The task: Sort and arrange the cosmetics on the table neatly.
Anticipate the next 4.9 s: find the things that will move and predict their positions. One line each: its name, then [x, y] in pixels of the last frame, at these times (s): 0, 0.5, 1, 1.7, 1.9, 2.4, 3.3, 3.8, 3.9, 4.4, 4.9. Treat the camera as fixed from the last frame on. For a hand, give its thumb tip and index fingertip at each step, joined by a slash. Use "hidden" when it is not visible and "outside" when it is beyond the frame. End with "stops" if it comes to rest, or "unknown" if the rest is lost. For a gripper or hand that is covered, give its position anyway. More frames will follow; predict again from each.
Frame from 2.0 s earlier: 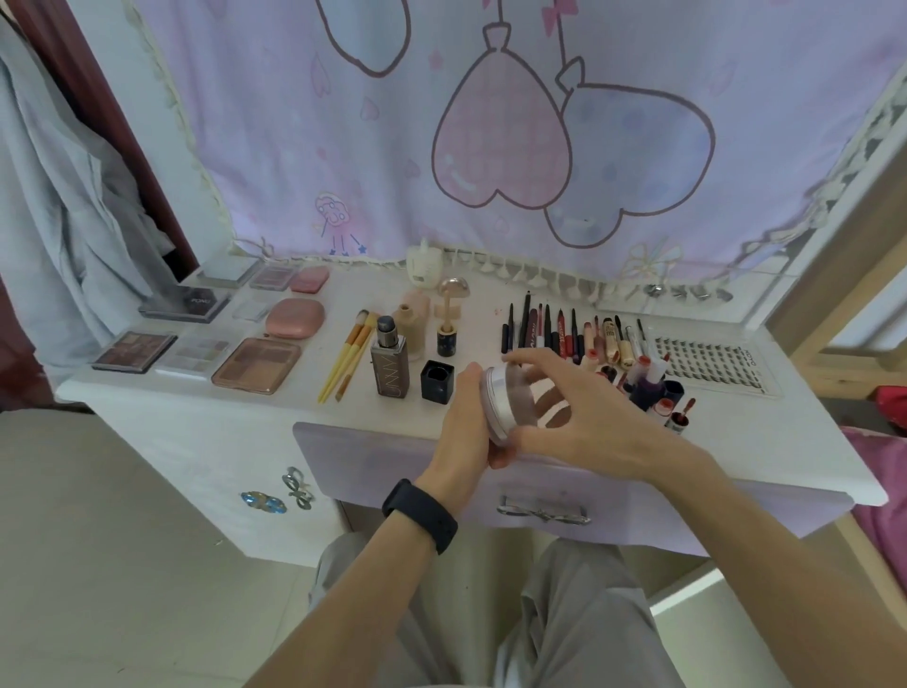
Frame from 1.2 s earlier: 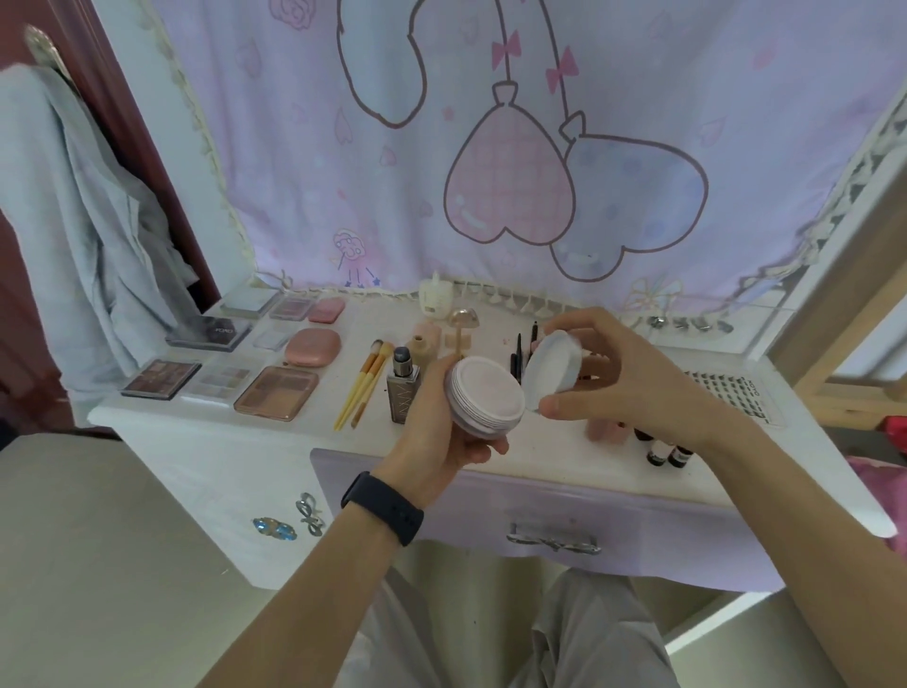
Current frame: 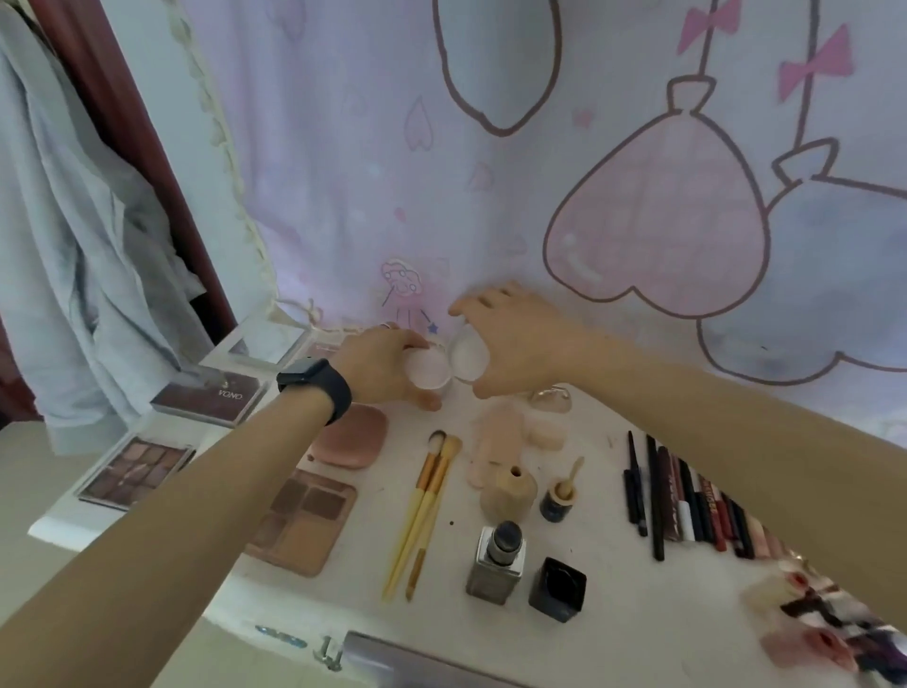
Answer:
round loose powder jar: [428, 369] [416, 373] [415, 367] stops
round translucent jar lid: [469, 355] [453, 375] [454, 379] [468, 381] stops
small square pink blush: hidden hidden hidden [364, 365] [364, 363] [419, 322] outside [697, 682] [694, 680] [703, 679] [696, 675]
left hand: [443, 406]/[429, 347] [424, 406]/[418, 343] [423, 399]/[416, 336] [347, 390]/[371, 336] [365, 382]/[359, 347] [433, 347]/[422, 290] outside/[698, 640] outside/[684, 629] outside/[678, 623] outside/[677, 619] [691, 678]/[677, 623]
right hand: [473, 386]/[452, 307] [463, 398]/[443, 337] [449, 413]/[449, 352] [505, 358]/[496, 326] [525, 382]/[518, 354] [574, 400]/[560, 370] outside/[734, 682] outside/[697, 662] outside/[693, 659] outside/[693, 640] [763, 662]/[713, 625]

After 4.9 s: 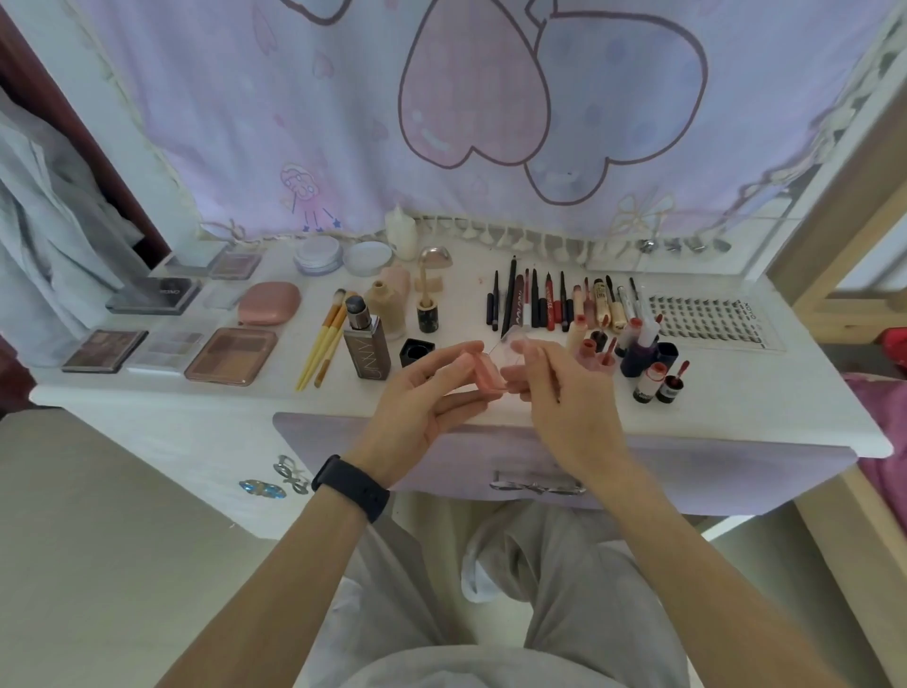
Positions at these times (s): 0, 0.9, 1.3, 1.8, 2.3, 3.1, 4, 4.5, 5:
small square pink blush: [492, 370] [344, 251] [268, 241] [274, 248] [279, 255] [271, 266] stops
rounded pink mirror compact: [268, 302] [268, 302] [268, 302] [268, 302] [268, 302] [279, 297] [464, 356] [491, 391] [500, 413]
left hand: [472, 356]/[483, 346] [377, 263]/[351, 241] [288, 232]/[275, 265] [289, 258]/[257, 266] [291, 261]/[274, 278] [294, 299]/[251, 279] [476, 392]/[467, 272] [510, 434]/[481, 345] [519, 457]/[502, 368]
right hand: [529, 349]/[510, 346] [485, 277]/[468, 303] [458, 357]/[465, 333] [456, 364]/[469, 338] [456, 364]/[468, 337] [455, 358]/[461, 329] [491, 348]/[473, 354] [515, 400]/[486, 406] [505, 405]/[498, 384]

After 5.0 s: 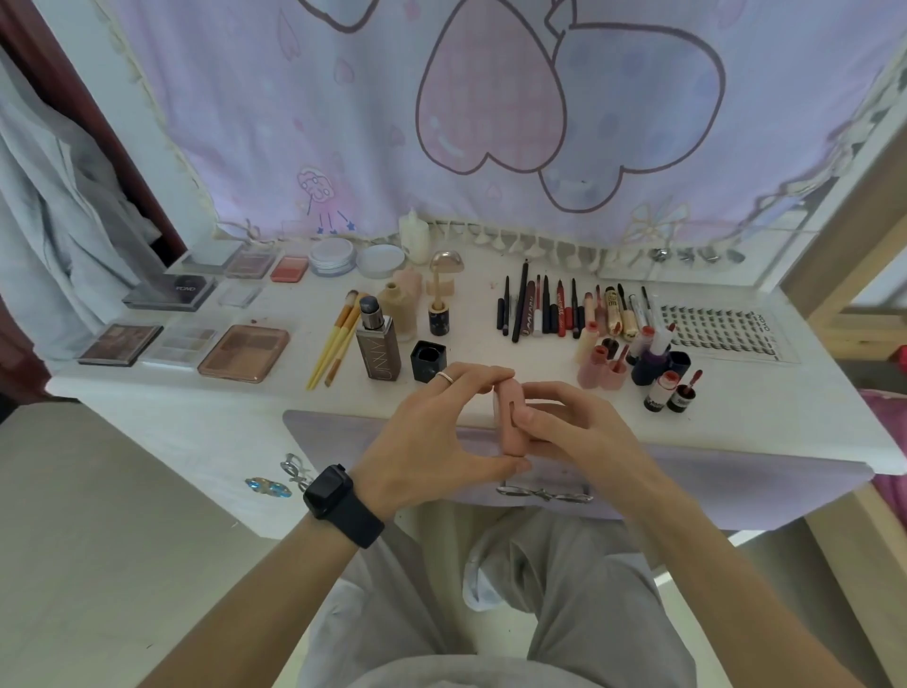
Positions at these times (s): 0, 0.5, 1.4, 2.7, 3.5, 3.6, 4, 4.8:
rounded pink mirror compact: [510, 417] [503, 396] [507, 363] [479, 345] [424, 252] [419, 246] [425, 242] [269, 220]
left hand: [529, 462]/[514, 373] [524, 426]/[501, 357] [519, 403]/[488, 328] [473, 394]/[487, 328] [429, 295]/[407, 244] [419, 286]/[402, 238] [423, 278]/[408, 227] [290, 229]/[246, 210]
right hand: [516, 409]/[509, 388] [518, 371]/[501, 413] [529, 299]/[516, 347] [520, 262]/[488, 318] [500, 216]/[454, 245] [479, 229]/[445, 243] [461, 225]/[436, 239] [475, 373]/[474, 351]

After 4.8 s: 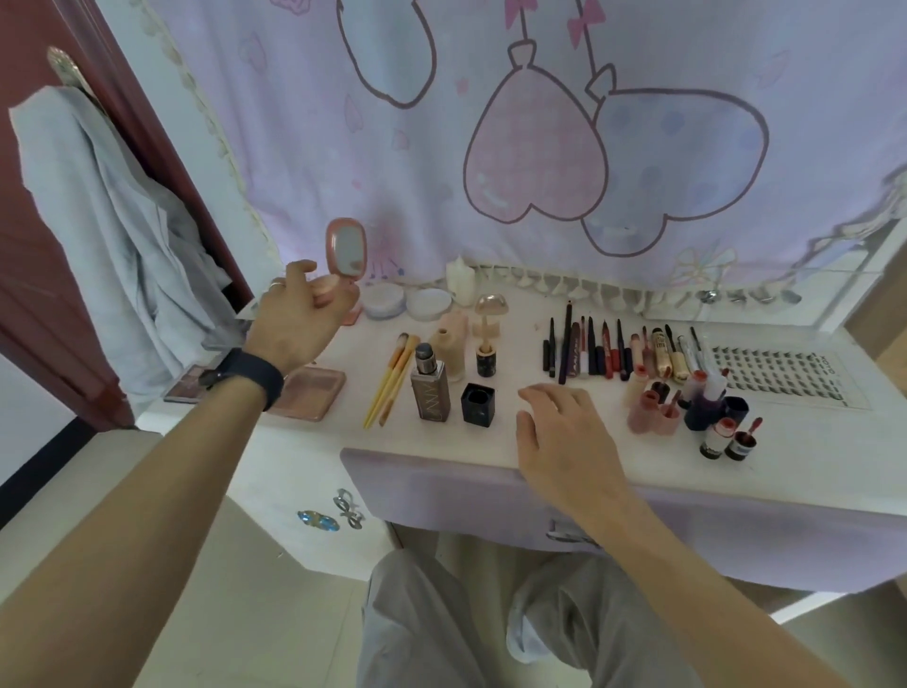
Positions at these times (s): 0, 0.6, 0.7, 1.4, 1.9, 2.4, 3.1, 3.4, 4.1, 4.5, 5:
rounded pink mirror compact: [336, 275] [332, 321] [335, 322] [338, 327] [335, 335] stops
four-pan brown contour palette: [308, 392] [308, 392] [308, 392] hidden hidden [310, 398] [359, 322] [500, 393] [546, 443] [562, 466] [544, 449]
left hand: [354, 284]/[315, 266] [349, 334]/[306, 325] [351, 335]/[310, 327] [354, 349]/[314, 336] [346, 367]/[306, 345] [337, 394]/[313, 387] [396, 324]/[348, 283] [530, 428]/[502, 327] [576, 490]/[540, 388] [579, 518]/[561, 410] [560, 490]/[527, 399]
right hand: [524, 417]/[522, 395] [523, 437]/[523, 414] [522, 436]/[522, 413] [524, 438]/[524, 415] [523, 437]/[523, 414] [523, 438]/[523, 415] [520, 434]/[516, 415] [574, 372]/[535, 391] [552, 439]/[547, 435] [558, 453]/[541, 430] [559, 425]/[543, 434]

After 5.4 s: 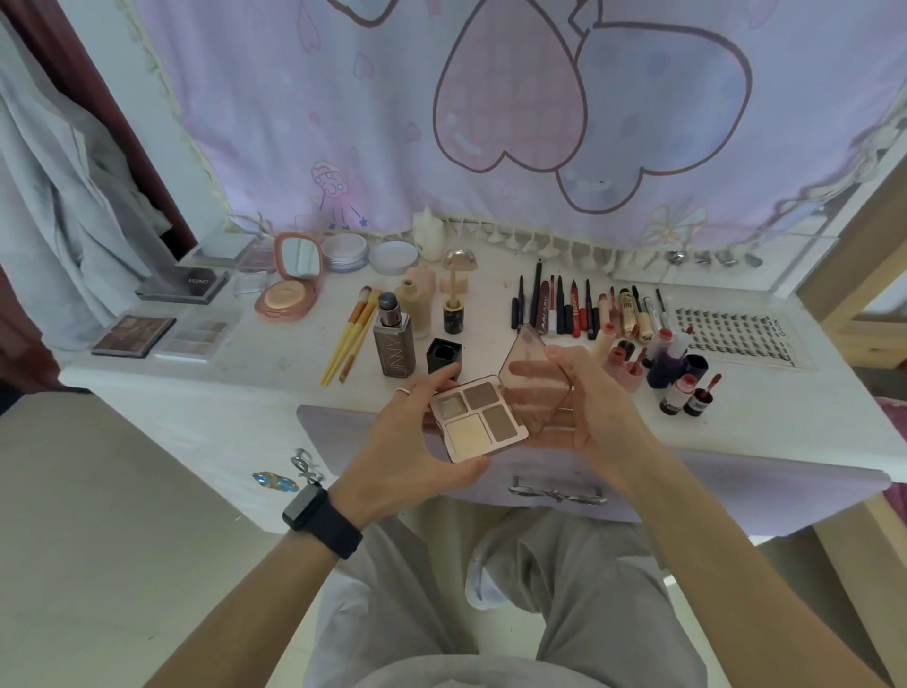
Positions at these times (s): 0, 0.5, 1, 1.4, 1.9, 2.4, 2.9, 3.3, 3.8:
four-pan brown contour palette: [479, 417] [465, 429] [409, 461] [273, 416] [264, 345] stops
left hand: [489, 460]/[462, 365] [478, 473]/[456, 383] [416, 514]/[400, 417] [295, 456]/[256, 393] [293, 357]/[231, 354] [292, 358]/[227, 338] [257, 343]/[221, 343] [215, 338]/[180, 333] [225, 325]/[176, 325]
right hand: [544, 350]/[508, 371] [540, 347]/[494, 376] [490, 357]/[452, 398] [509, 402]/[515, 383] [504, 404]/[511, 377] stops

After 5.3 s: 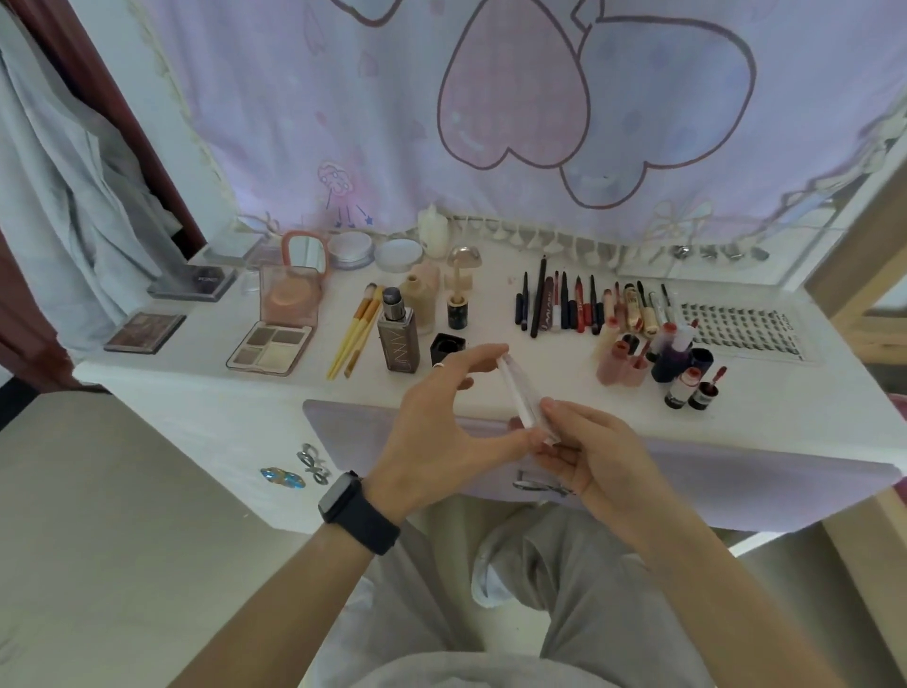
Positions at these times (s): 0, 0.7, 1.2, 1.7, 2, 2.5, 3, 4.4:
white pastel palette with clear lid: [526, 397] [525, 414] [511, 367] [508, 363] [492, 377] [452, 417] [403, 452] [211, 340]
left hand: [541, 432]/[509, 345] [544, 452]/[525, 365] [524, 344]/[498, 314] [481, 331]/[510, 339] [455, 359]/[465, 350] [477, 453]/[437, 368] [423, 488]/[395, 397] [233, 359]/[195, 351]
right hand: [544, 406]/[522, 410] [531, 405]/[514, 409] [527, 334]/[503, 372] [545, 357]/[534, 362] [566, 341]/[535, 359] [542, 367]/[496, 392] [439, 405]/[422, 413] [503, 400]/[511, 388]

